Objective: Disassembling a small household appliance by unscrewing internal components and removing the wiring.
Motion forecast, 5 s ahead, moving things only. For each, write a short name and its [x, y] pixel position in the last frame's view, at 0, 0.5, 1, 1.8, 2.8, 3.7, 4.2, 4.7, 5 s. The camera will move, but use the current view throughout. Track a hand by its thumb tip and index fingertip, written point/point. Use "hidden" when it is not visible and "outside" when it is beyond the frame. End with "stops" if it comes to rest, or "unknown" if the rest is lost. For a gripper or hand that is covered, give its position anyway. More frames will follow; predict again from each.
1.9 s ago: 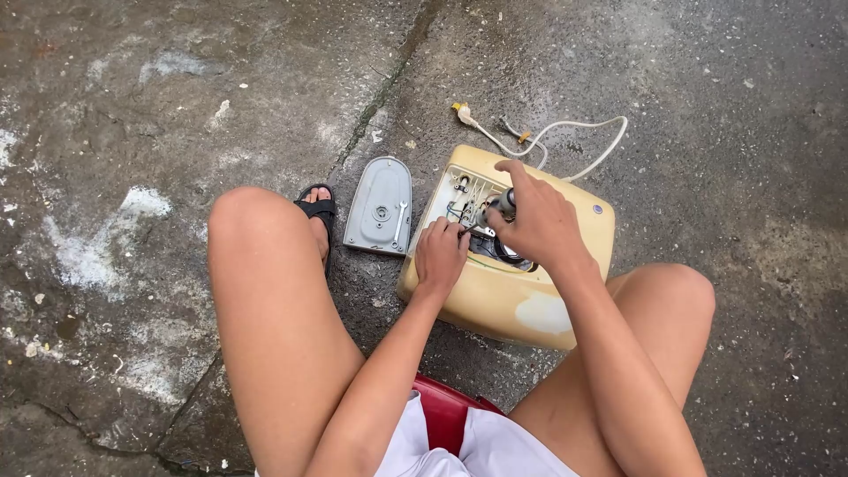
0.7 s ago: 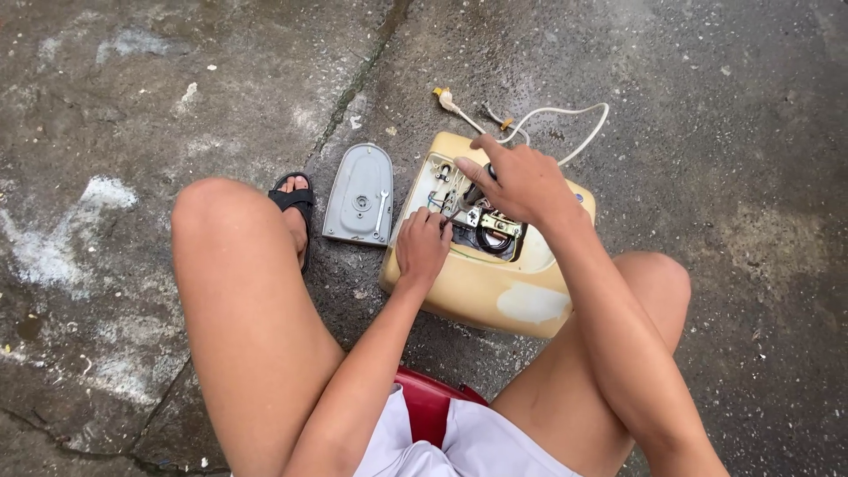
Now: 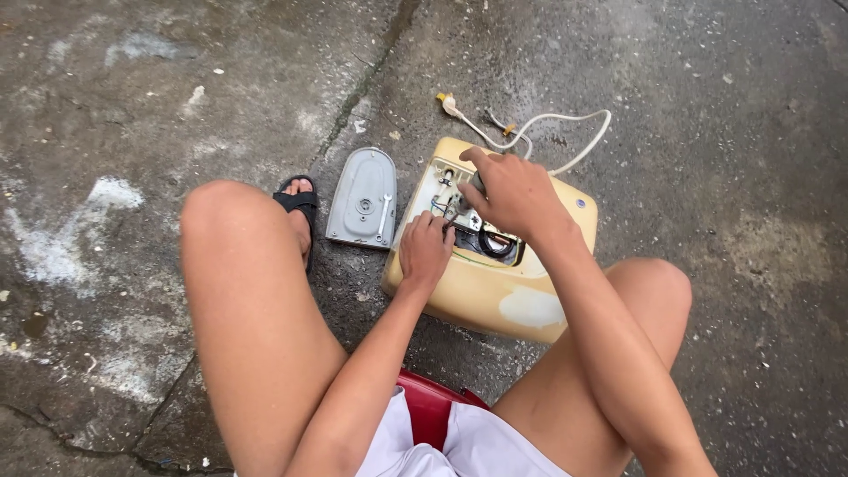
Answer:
screwdriver with gray and dark blue handle: [473, 188] [480, 191] [478, 187] [469, 191] [478, 204] [478, 195] [511, 193] [531, 197] [530, 193]
right hand: [465, 185]/[466, 163] [464, 178]/[474, 175] [468, 189]/[468, 162] [453, 200]/[467, 173] [458, 198]/[481, 173] [476, 215]/[476, 170] [512, 204]/[523, 160] [529, 203]/[548, 159] [526, 202]/[544, 158]

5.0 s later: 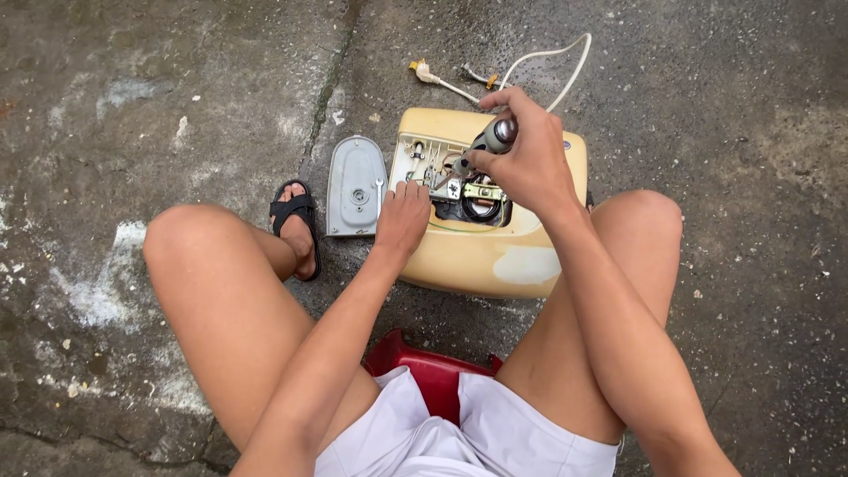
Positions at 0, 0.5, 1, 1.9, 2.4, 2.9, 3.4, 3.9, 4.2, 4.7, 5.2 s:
screwdriver with gray and dark blue handle: [474, 155] [473, 158] [478, 151] [510, 138] [551, 147] [527, 129] [494, 105] [367, 89] [360, 80] [344, 81] [360, 89]
left hand: [426, 204]/[418, 205] [427, 202]/[423, 211] [423, 206]/[421, 212] [350, 210]/[358, 215] [342, 231]/[344, 231] [315, 161]/[325, 167] [494, 104]/[512, 111] [374, 91]/[388, 95] [367, 77]/[376, 79] [349, 82]/[364, 91] [364, 88]/[378, 101]
right hand: [473, 166]/[480, 115] [473, 167]/[483, 118] [477, 161]/[487, 114] [532, 129]/[544, 112] [590, 130]/[593, 115] unknown

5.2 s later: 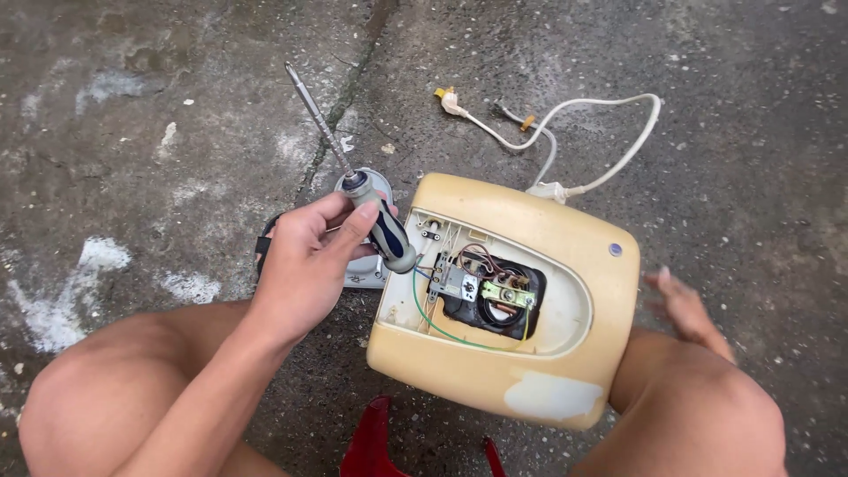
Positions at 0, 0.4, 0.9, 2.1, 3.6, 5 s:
screwdriver with gray and dark blue handle: [367, 200] [395, 214] [472, 283] [467, 274] [460, 247] [452, 236]
brown wire with brass terminal: hidden hidden hidden [515, 275] [495, 216] [511, 236]
left hand: [372, 204]/[391, 213] [404, 221]/[418, 220] [467, 292]/[471, 293] [467, 277]/[474, 271] [463, 253]/[470, 248] [455, 243]/[461, 243]
right hand: [665, 268]/[641, 277] [567, 260]/[555, 234] [521, 287]/[519, 278] [537, 290]/[532, 279] [518, 223]/[505, 204] [504, 267]/[513, 271]

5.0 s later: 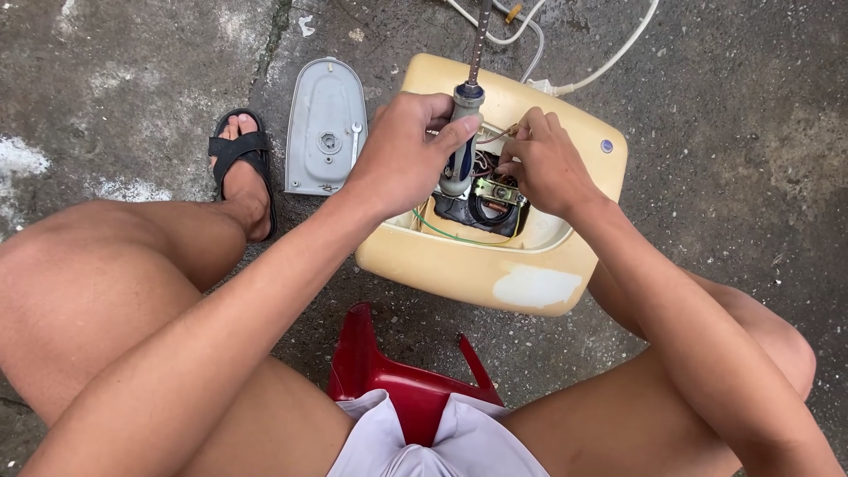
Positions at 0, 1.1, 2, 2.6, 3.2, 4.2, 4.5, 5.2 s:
screwdriver with gray and dark blue handle: [465, 114] [463, 114] [463, 118] [468, 118] [466, 117] [446, 84] [384, 12] [358, 3]
left hand: [470, 121]/[473, 124] [475, 119]/[459, 147] [461, 124]/[464, 131] [469, 131]/[471, 140] [468, 127]/[470, 136] [463, 90]/[466, 103] [399, 9]/[410, 31] [367, 3]/[367, 42]
right hand: [498, 165]/[507, 169] [505, 164]/[506, 165] [503, 163]/[513, 169] [504, 165]/[512, 169] [508, 164]/[514, 167] [506, 156]/[514, 151] [449, 194]/[444, 143] [447, 205]/[440, 156]

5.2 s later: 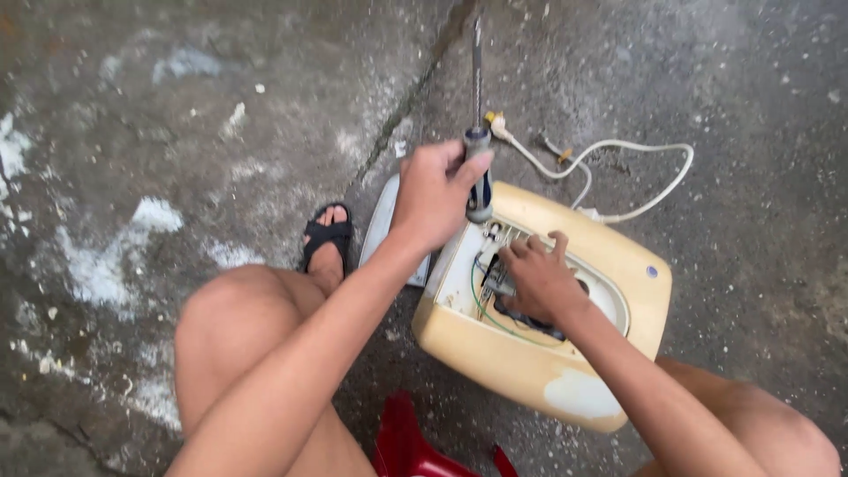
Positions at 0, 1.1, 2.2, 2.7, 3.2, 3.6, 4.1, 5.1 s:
screwdriver with gray and dark blue handle: [477, 154] [551, 252] [553, 235] [566, 242] [555, 251] [553, 249] [540, 239] [532, 244]
left hand: [484, 155]/[477, 176] [482, 212]/[474, 185] [500, 233]/[495, 229] [508, 254]/[514, 256] [503, 264]/[509, 270] [501, 266]/[510, 265] [499, 265]/[499, 257] [507, 280]/[493, 267]
right hand: [505, 301]/[503, 259] [557, 279]/[557, 255] [570, 249]/[579, 229] [571, 220]/[590, 230] [543, 228]/[570, 243] [538, 228]/[568, 243] [517, 242]/[562, 235] [510, 260]/[536, 230]

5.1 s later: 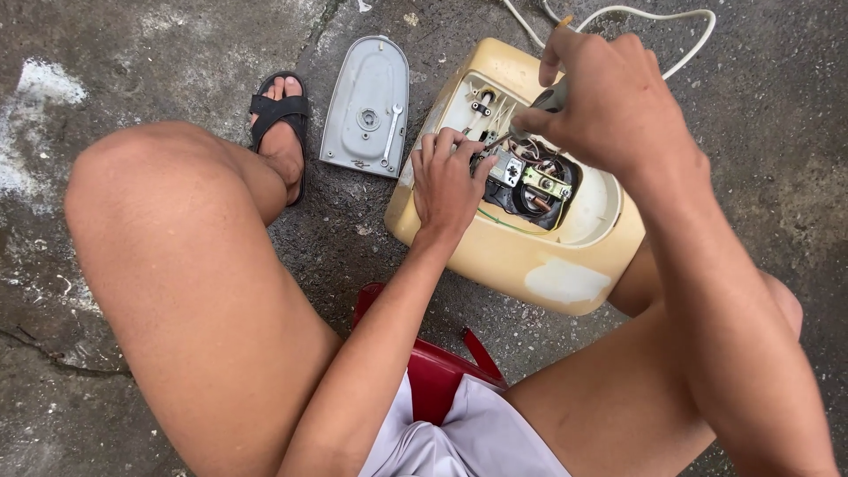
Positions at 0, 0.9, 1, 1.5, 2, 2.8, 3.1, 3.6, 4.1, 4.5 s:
screwdriver with gray and dark blue handle: [543, 106] [541, 127] [537, 122] [527, 111] [535, 109] [526, 130] [523, 128] [526, 108] [518, 115] [526, 118]
right hand: [514, 128]/[550, 88] [552, 102]/[589, 97] [542, 105]/[581, 94] [516, 116]/[539, 89] [504, 136]/[528, 94] [539, 143]/[542, 133] [537, 135]/[552, 130] [526, 56]/[541, 96] [512, 115]/[534, 111] [525, 127]/[541, 122]

